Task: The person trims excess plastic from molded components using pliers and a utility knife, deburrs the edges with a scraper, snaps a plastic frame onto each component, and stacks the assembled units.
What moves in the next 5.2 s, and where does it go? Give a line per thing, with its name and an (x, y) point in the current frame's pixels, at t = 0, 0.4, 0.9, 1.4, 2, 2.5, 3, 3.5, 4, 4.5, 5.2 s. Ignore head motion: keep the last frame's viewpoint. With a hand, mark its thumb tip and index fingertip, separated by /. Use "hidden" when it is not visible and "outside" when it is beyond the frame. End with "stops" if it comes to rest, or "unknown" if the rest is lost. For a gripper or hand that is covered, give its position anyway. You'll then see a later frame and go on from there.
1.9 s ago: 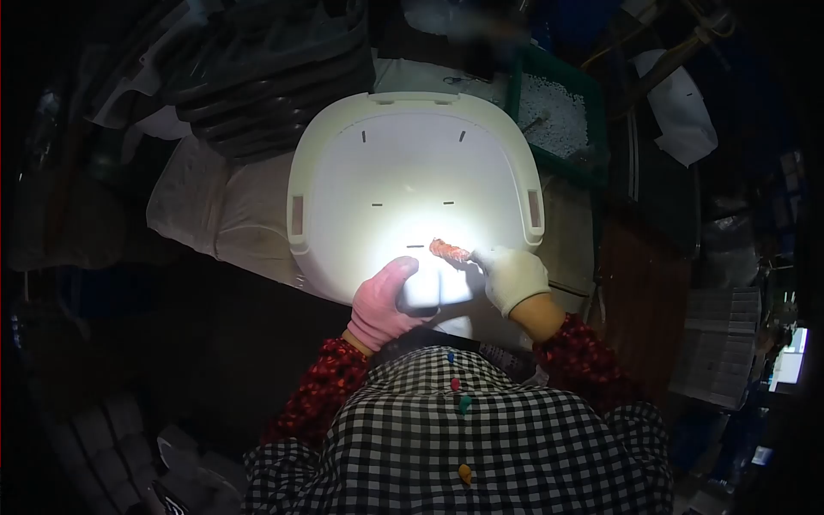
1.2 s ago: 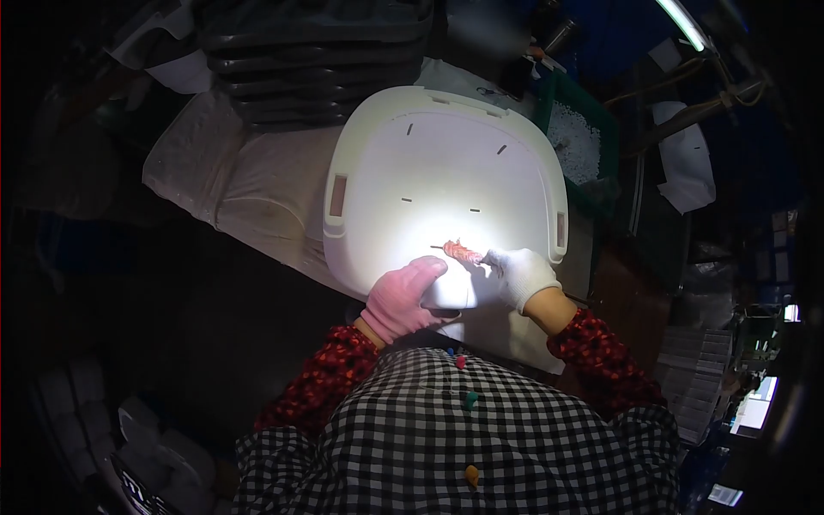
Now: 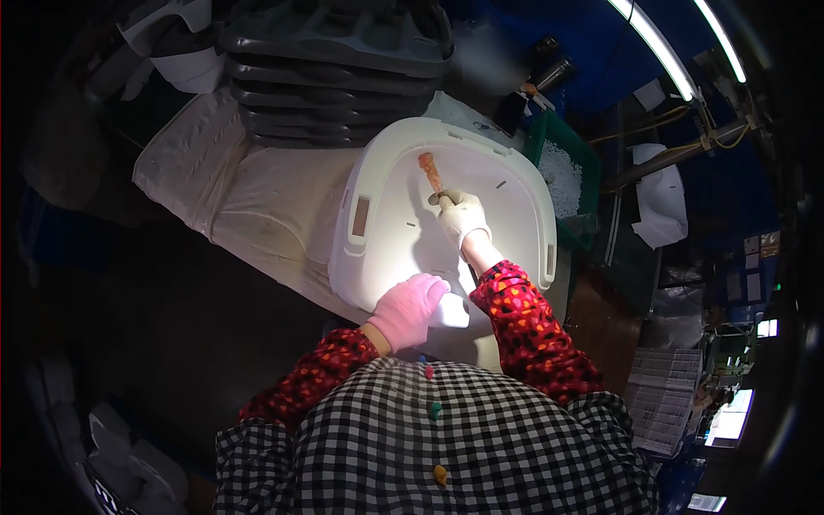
white molded plastic shell: (444, 221) (445, 231) (551, 205) (549, 202) (583, 226) (498, 244) (458, 254) (402, 268) (443, 262) (452, 271) (566, 281)
cloth-wrapped metal scraper: (448, 212) (523, 210) (604, 301) (560, 291) (593, 311) (541, 288) (492, 320) (488, 318) (496, 323) (466, 263) (567, 285)
left hand: (428, 314)/(443, 290) (444, 328)/(455, 286) (592, 188)/(574, 187) (563, 164)/(553, 162) (615, 225)/(597, 206) (368, 315)/(383, 273) (330, 339)/(323, 300) (295, 333)/(292, 320) (333, 336)/(317, 307) (321, 343)/(316, 298) (387, 326)/(387, 285)
right hand: (441, 197)/(433, 199) (522, 193)/(513, 183) (619, 290)/(614, 277) (571, 288)/(563, 280) (597, 305)/(594, 294) (553, 285)/(550, 274) (514, 308)/(517, 300) (520, 297)/(520, 291) (518, 312)/(521, 305) (509, 261)/(510, 254) (615, 267)/(600, 274)

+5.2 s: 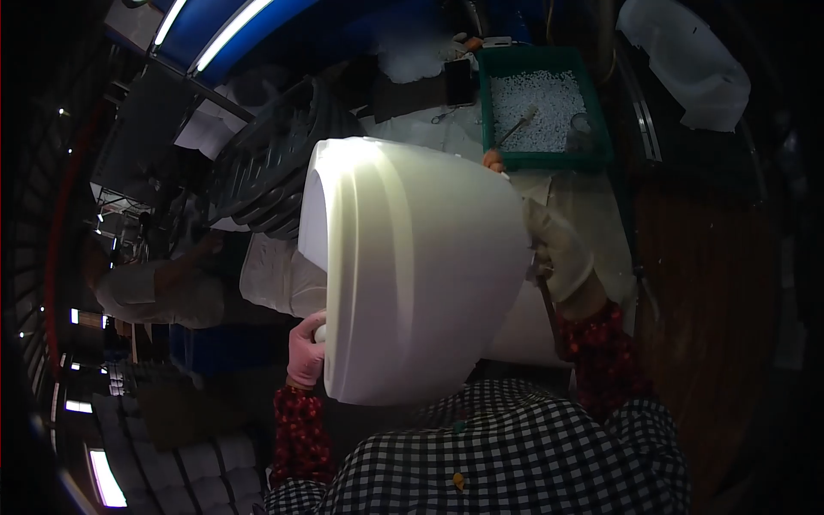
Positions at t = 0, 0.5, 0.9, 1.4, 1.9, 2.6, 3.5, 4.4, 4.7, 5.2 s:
white molded plastic shell: (412, 268) (407, 244) (396, 266) (388, 261) (404, 246) (389, 213) stops
gray plastic frame: (257, 154) (257, 154) (257, 154) (257, 154) (257, 154) (280, 132) (151, 208) (412, 244) (407, 244) (409, 261)
cloth-wrapped metal scraper: (528, 245) (274, 224) (582, 241) (591, 215) (591, 187) (585, 159) stops
left hand: (339, 345)/(339, 316) (389, 349)/(399, 327) (383, 333)/(400, 312) (363, 355)/(386, 337) (372, 340)/(391, 338) (244, 166)/(252, 160) (180, 284)/(172, 277) (364, 342)/(371, 317) (306, 278)/(307, 279) (300, 282)/(308, 280)
right hand: (530, 196)/(511, 220) (227, 215)/(235, 210) (572, 205)/(571, 194) (571, 201)/(576, 197) (581, 171)/(593, 159) unknown

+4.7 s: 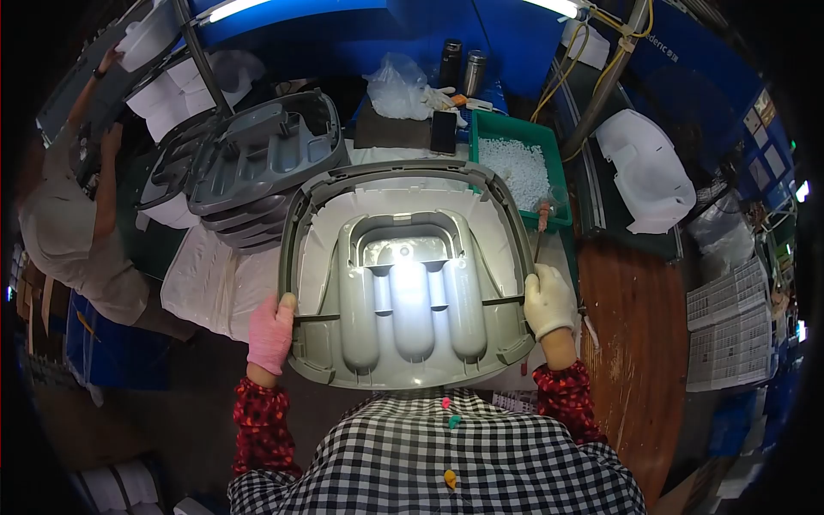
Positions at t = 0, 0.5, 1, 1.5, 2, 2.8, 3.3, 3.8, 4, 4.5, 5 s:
gray plastic frame: (408, 277) (413, 294) (413, 290) (412, 291) (414, 293) (428, 286) (428, 297) (426, 296) (426, 296) (432, 288) (423, 266)
left hand: (290, 298)/(283, 299) (288, 302)/(290, 301) (289, 299)/(291, 298) (288, 298)/(290, 299) (289, 299)/(285, 303) (323, 210)/(318, 196) (388, 178)/(371, 195) (382, 150)/(375, 154) (407, 162)/(403, 168) (409, 174)/(389, 188) (396, 236)/(374, 199)
right hand: (534, 275)/(534, 269) (550, 297)/(548, 293) (547, 298)/(545, 292) (546, 296)/(546, 288) (541, 302)/(546, 297) (540, 209)/(539, 201) (457, 178)/(467, 192) (478, 139)/(479, 136) (473, 147)/(482, 143) (444, 180)/(453, 188) (442, 312)/(435, 246)

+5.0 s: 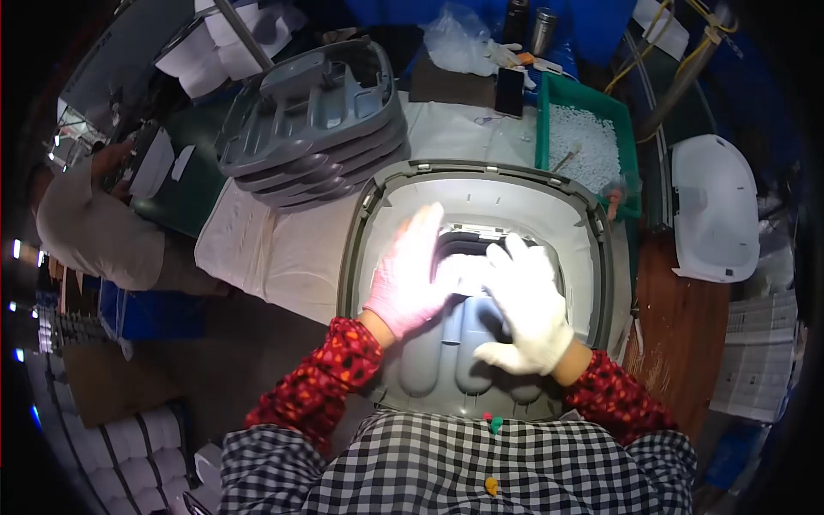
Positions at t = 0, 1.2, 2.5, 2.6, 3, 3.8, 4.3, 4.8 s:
white molded plastic shell: (479, 245) (468, 254) (217, 168) (213, 167) (205, 177) stops
white molded plastic shell: (715, 209) (715, 209) (715, 209) (715, 209) (723, 230) (727, 260) (466, 288) (423, 306)
gray plastic frame: (474, 290) (482, 291) (199, 151) (196, 145) stops
white-handled cutting pliers: (637, 328) (637, 328) (637, 328) (637, 328) (637, 328) (637, 328) (634, 318) (497, 275)
left hand: (448, 248)/(426, 199) (363, 335)/(353, 320) (185, 211)/(173, 202) (187, 211)/(185, 214) (342, 248)/(341, 241) (622, 327)/(630, 300) (397, 373)/(402, 371) (406, 329)/(407, 314)
right hand: (486, 342)/(491, 271) (629, 323)/(600, 293) (428, 281)/(435, 263) (441, 275)/(448, 257) (722, 276)/(732, 298) (649, 331)/(667, 312) (614, 337)/(644, 314) (521, 295)/(516, 251)

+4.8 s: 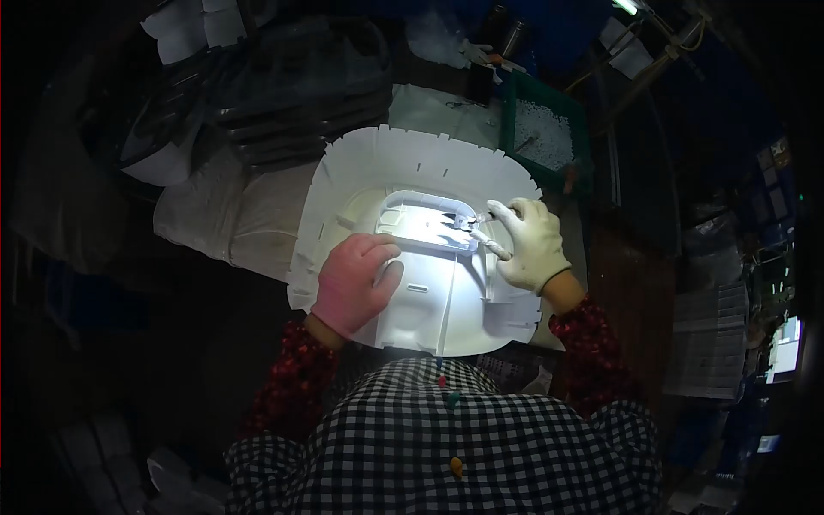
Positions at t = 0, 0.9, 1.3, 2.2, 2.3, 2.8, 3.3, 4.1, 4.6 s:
white molded plastic shell: (418, 242) (430, 233) (416, 233) (400, 243) (398, 244) (394, 238) (429, 240) (562, 201) (523, 237)
red utility knife: (536, 303) (536, 303) (536, 303) (536, 303) (536, 303) (536, 303) (536, 303) (570, 262) (618, 154)
white-handled cutting pliers: (476, 229) (473, 237) (493, 184) (386, 186) (385, 188) (403, 186) (603, 256) (580, 287) (580, 287)
left hand: (395, 274)/(396, 257) (517, 133)/(518, 108) (451, 202)/(447, 196) (443, 250)/(435, 245) (443, 249)/(435, 243) (440, 244)/(431, 242) (422, 164)/(412, 163) (536, 175)/(514, 161) (447, 269)/(444, 239)
right hand: (501, 245)/(497, 203) (490, 255)/(493, 239) (514, 205)/(503, 171) (382, 173)/(383, 163) (387, 176)/(388, 165) (410, 178)/(404, 176) (596, 265)/(606, 254) (565, 265)/(561, 264) (601, 144)/(592, 137)

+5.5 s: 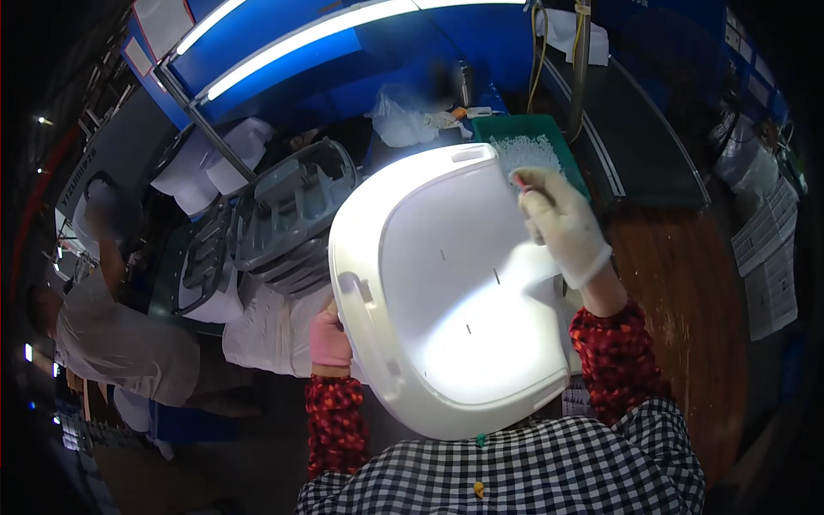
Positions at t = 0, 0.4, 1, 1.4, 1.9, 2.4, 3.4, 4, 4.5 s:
white molded plastic shell: (448, 294) (434, 326) (435, 321) (438, 322) (437, 318) (382, 324) (363, 335) stops
red utility knife: (525, 191) (423, 308) (407, 305) (402, 302) (551, 263) (483, 318) (453, 344) (449, 320) (432, 312)
left hand: (347, 305)/(354, 292) (343, 299)/(351, 295) (394, 305)/(347, 271) (391, 303)/(348, 271) (513, 329)/(508, 293) (414, 353)/(375, 303) (385, 358)/(358, 308) (393, 356)/(355, 318) (401, 358)/(355, 318)
right hand: (525, 199)/(513, 188) (419, 309)/(413, 306) (403, 306)/(398, 303) (402, 301)/(396, 299) (547, 266)/(542, 265) (483, 321)/(480, 313) (456, 350)/(452, 343) (451, 326)/(452, 318) (438, 315)/(445, 320)

